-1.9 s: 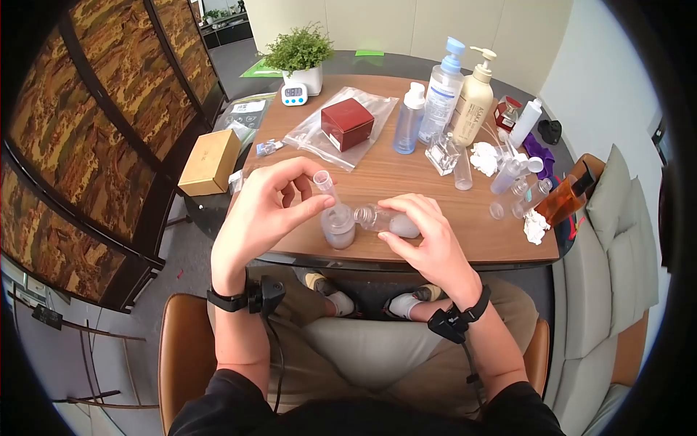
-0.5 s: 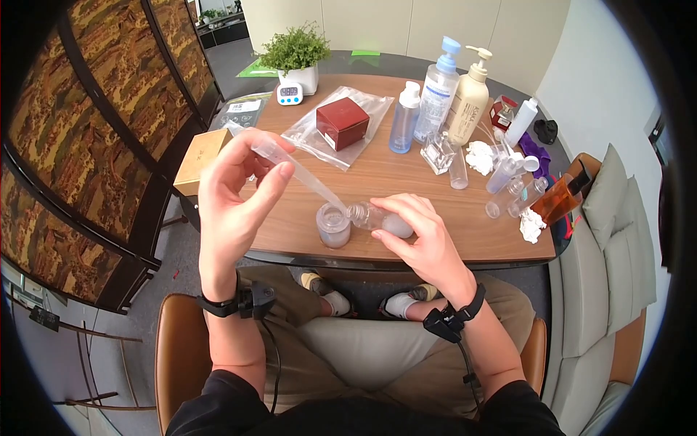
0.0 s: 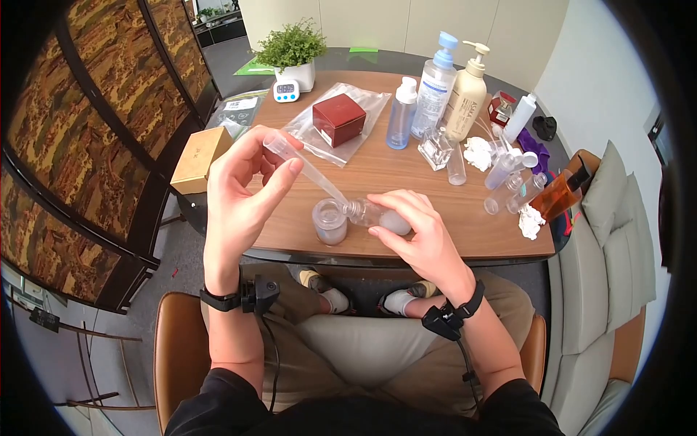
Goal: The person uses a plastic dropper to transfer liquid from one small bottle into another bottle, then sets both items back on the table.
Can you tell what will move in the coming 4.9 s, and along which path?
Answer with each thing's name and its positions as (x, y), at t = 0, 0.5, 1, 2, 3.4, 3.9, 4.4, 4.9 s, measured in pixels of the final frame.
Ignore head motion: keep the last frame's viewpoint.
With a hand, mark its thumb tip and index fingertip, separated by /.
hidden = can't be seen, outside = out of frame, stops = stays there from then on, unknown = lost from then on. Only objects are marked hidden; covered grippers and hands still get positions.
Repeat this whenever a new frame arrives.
clear plastic dropper: (305, 168) (276, 159) (307, 175) (323, 191) stops
left hand: (301, 162)/(297, 151) (258, 152)/(255, 131) (305, 174)/(300, 161) (324, 194)/(317, 182) (322, 195)/(317, 185) stops

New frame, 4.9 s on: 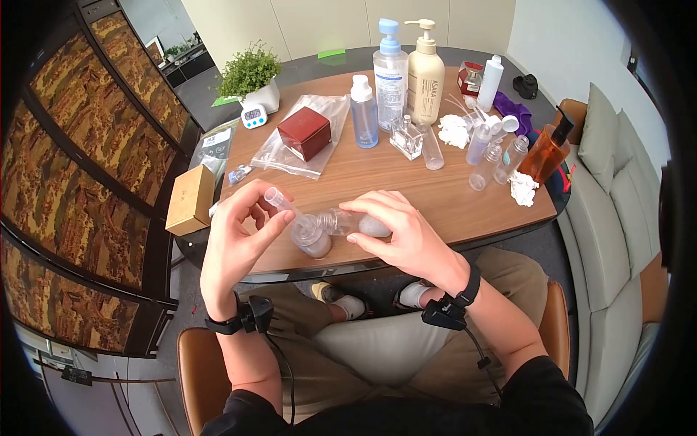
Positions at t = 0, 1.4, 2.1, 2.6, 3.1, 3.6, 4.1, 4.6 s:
clear plastic dropper: (290, 209) (287, 210) (252, 197) (260, 197) (255, 196) (284, 204) (290, 206) (292, 206)
left hand: (293, 216)/(283, 209) (290, 216)/(283, 207) (245, 194)/(239, 182) (249, 191)/(243, 178) (242, 192)/(238, 178) (281, 205)/(278, 194) (295, 210)/(289, 201) (294, 211)/(288, 200)

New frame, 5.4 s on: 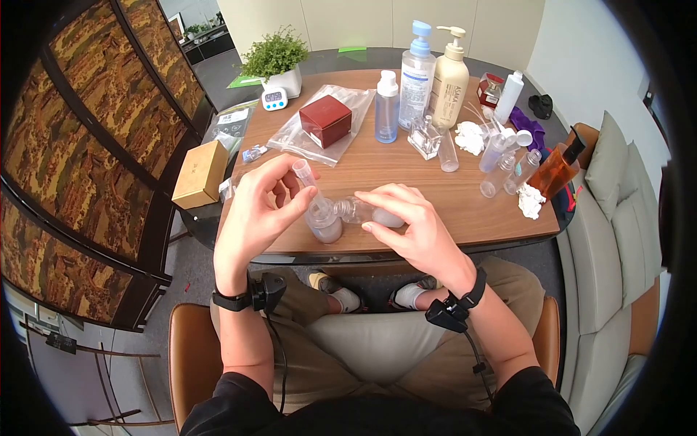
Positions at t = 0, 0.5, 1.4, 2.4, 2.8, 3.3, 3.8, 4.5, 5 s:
clear plastic dropper: (311, 186) (310, 186) (275, 172) (276, 170) (279, 169) (284, 179) (305, 189) stops
left hand: (314, 190)/(312, 178) (311, 193)/(307, 182) (261, 165)/(258, 149) (259, 164)/(256, 149) (262, 164)/(260, 149) (274, 171)/(271, 158) (306, 192)/(304, 180) (312, 194)/(309, 182) (304, 191)/(301, 180)

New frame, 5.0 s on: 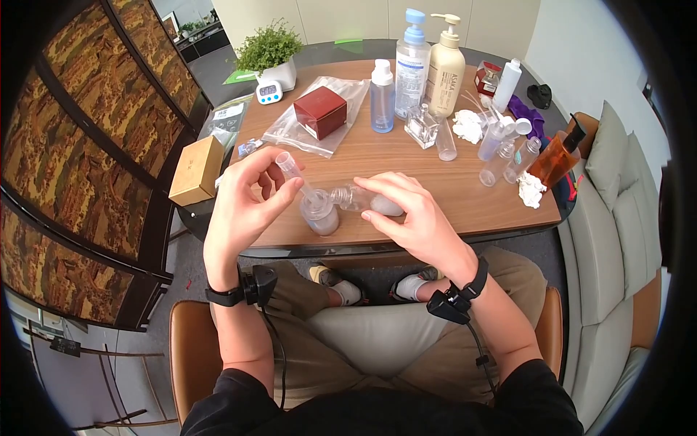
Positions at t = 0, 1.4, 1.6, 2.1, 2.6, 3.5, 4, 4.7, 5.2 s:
clear plastic dropper: (297, 179) (281, 164) (280, 163) (287, 168) (286, 165) (260, 163) (293, 177) stops
left hand: (298, 183)/(295, 171) (272, 158)/(265, 144) (273, 156)/(265, 144) (280, 160)/(270, 152) (276, 154)/(265, 147) (250, 149)/(242, 143) (298, 172)/(284, 166) (303, 183)/(295, 177) (300, 184)/(293, 177)

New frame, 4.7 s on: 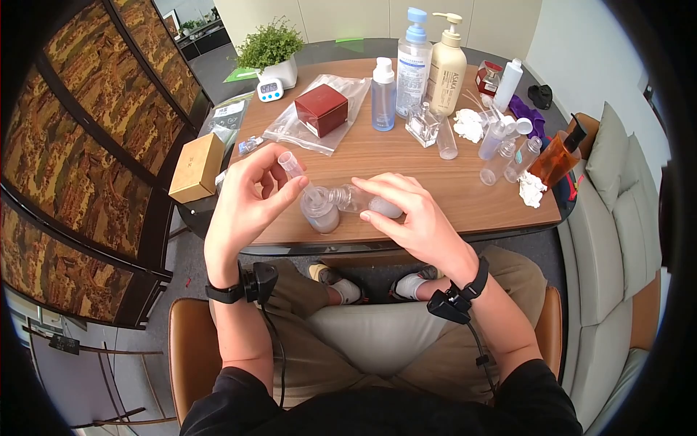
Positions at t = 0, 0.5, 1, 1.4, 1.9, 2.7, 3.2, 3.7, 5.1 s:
clear plastic dropper: (300, 179) (296, 179) (294, 179) (286, 176) (271, 166) (279, 164) (256, 165) (300, 178) (298, 180)
left hand: (304, 180)/(296, 174) (301, 181)/(294, 174) (298, 181)/(289, 176) (286, 173)/(278, 167) (258, 156)/(254, 145) (266, 155)/(264, 146) (244, 153)/(241, 145) (305, 180)/(298, 171) (304, 183)/(296, 176)

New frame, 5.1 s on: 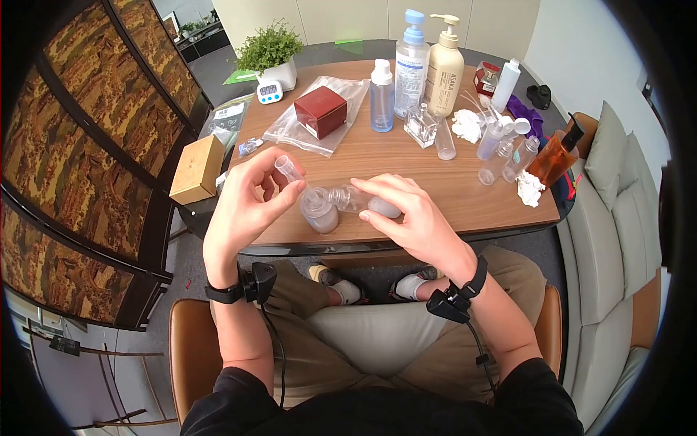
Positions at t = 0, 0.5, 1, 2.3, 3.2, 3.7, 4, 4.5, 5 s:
clear plastic dropper: (297, 181) (297, 181) (295, 180) (279, 165) (300, 179) (295, 181) stops
left hand: (303, 184)/(295, 177) (303, 184)/(295, 178) (299, 182)/(292, 176) (265, 155)/(265, 146) (303, 182)/(300, 174) (296, 182)/(290, 175) (298, 181)/(291, 176) (296, 183)/(287, 180) (297, 182)/(285, 182)

